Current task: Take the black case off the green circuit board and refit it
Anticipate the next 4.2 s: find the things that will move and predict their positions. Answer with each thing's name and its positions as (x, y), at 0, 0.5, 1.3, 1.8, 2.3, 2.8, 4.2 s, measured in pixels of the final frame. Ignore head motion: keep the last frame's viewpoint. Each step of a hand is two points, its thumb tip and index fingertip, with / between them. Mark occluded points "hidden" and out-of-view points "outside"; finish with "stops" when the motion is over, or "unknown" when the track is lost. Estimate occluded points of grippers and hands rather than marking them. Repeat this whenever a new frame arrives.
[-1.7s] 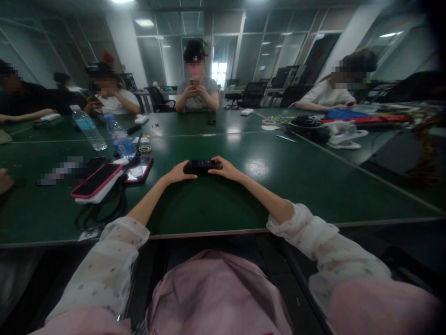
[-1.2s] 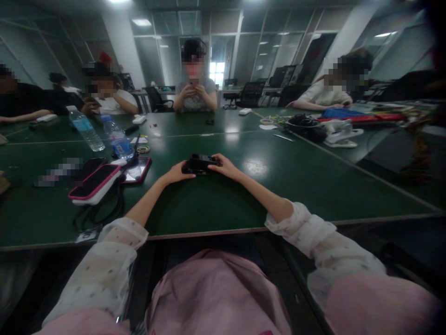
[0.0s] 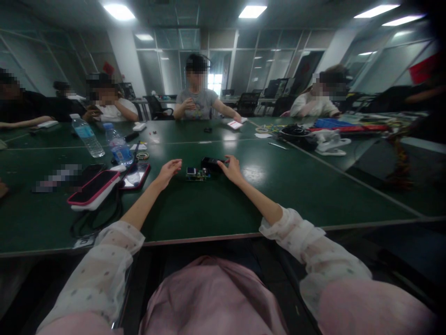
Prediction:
black plastic case: (213, 165) (212, 165) (212, 165) (212, 165) (212, 165) (212, 165) (203, 158)
left hand: (181, 163)/(180, 163) (176, 165)/(161, 168) (178, 178)/(166, 173) (177, 178)/(167, 173) (178, 175)/(169, 171) (174, 158)/(173, 168) (196, 178)/(197, 168)
right hand: (219, 162)/(225, 157) (230, 165)/(233, 166) (231, 167)/(241, 166) (231, 169)/(239, 166) (231, 168)/(239, 166) (232, 161)/(236, 164) (210, 162)/(210, 152)

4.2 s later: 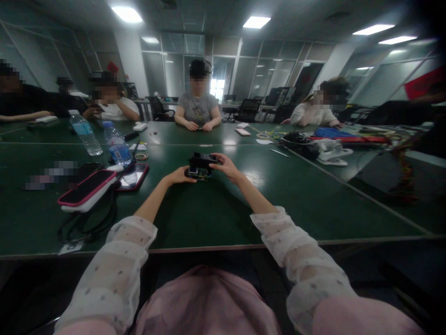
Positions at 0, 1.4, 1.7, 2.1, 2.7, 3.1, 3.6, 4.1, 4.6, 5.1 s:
black plastic case: (203, 162) (201, 171) stops
left hand: (196, 183)/(197, 172) (197, 173)/(195, 172) (197, 174)/(196, 171) (197, 175)/(196, 171) (197, 177)/(197, 171) (197, 179)/(198, 170) (195, 182)/(198, 169) (197, 179)/(196, 172) (197, 180)/(196, 171) (196, 177)/(197, 165)
right hand: (210, 166)/(211, 156) (207, 181)/(207, 167) (208, 174)/(205, 165) (208, 175)/(206, 168) (209, 177)/(207, 169) (209, 178)/(207, 168) (209, 177)/(207, 168) (208, 171)/(208, 173) (209, 171)/(207, 168) (224, 157)/(218, 161)

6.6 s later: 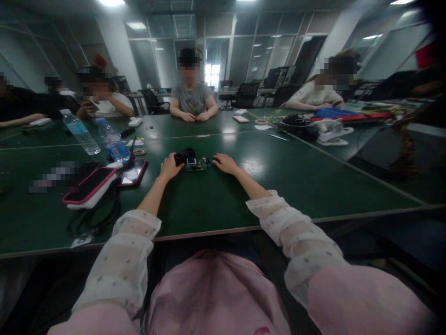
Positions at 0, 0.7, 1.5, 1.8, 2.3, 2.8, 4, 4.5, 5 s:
black plastic case: (184, 156) (184, 156) (190, 144) (197, 154) (196, 156) (199, 160) (199, 163) (195, 161) (191, 158)
left hand: (183, 164)/(176, 154) (183, 164)/(177, 154) (187, 152)/(180, 141) (193, 160)/(191, 147) (192, 163)/(191, 149) (194, 167)/(193, 153) (193, 173)/(193, 164) (190, 167)/(187, 157) (196, 172)/(190, 165)

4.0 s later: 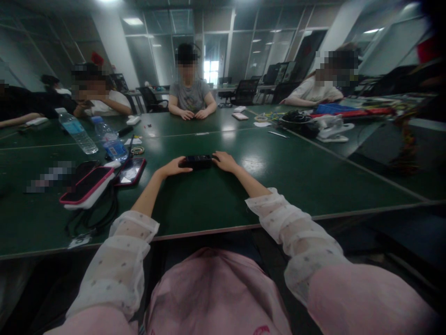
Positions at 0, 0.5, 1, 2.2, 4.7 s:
black plastic case: (198, 162) (194, 160) (190, 156) (193, 161) (198, 161)
left hand: (192, 171)/(192, 163) (188, 165)/(186, 155) (195, 170)/(189, 163) (181, 150)/(183, 149) (197, 173)/(187, 148)
right hand: (213, 159)/(213, 155) (213, 159)/(213, 155) (212, 159)/(213, 155) (196, 166)/(197, 158) (204, 173)/(205, 147)

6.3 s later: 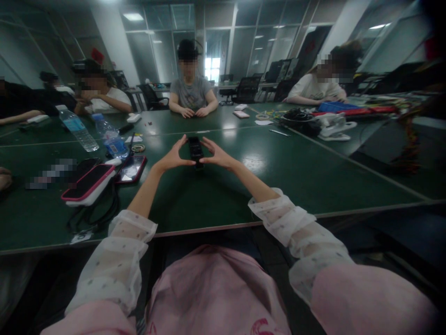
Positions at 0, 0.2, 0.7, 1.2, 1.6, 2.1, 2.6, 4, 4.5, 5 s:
black plastic case: hidden (194, 151) (184, 159) (186, 161) (187, 161) (188, 161) (190, 154) (196, 159) (198, 158) (199, 157)

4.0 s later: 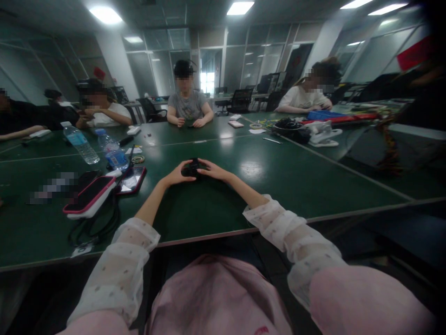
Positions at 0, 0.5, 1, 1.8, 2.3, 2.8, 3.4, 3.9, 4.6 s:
black plastic case: (194, 168) (196, 167) (197, 167) (198, 169) (198, 170) (194, 169) (193, 168) (196, 168) (188, 152)
left hand: (194, 180)/(193, 161) (188, 166)/(186, 160) (187, 161)/(187, 159) (190, 167)/(190, 164) (192, 167)/(192, 170) (195, 177)/(193, 164) (194, 175)/(191, 166) (195, 175)/(191, 166) (185, 159)/(180, 152)
right hand: (199, 170)/(197, 158) (203, 165)/(201, 159) (201, 174)/(199, 163) (202, 168)/(202, 160) (202, 166)/(202, 159) (202, 164)/(201, 161) (203, 160)/(202, 163) (218, 148)/(209, 156) (221, 150)/(214, 156)

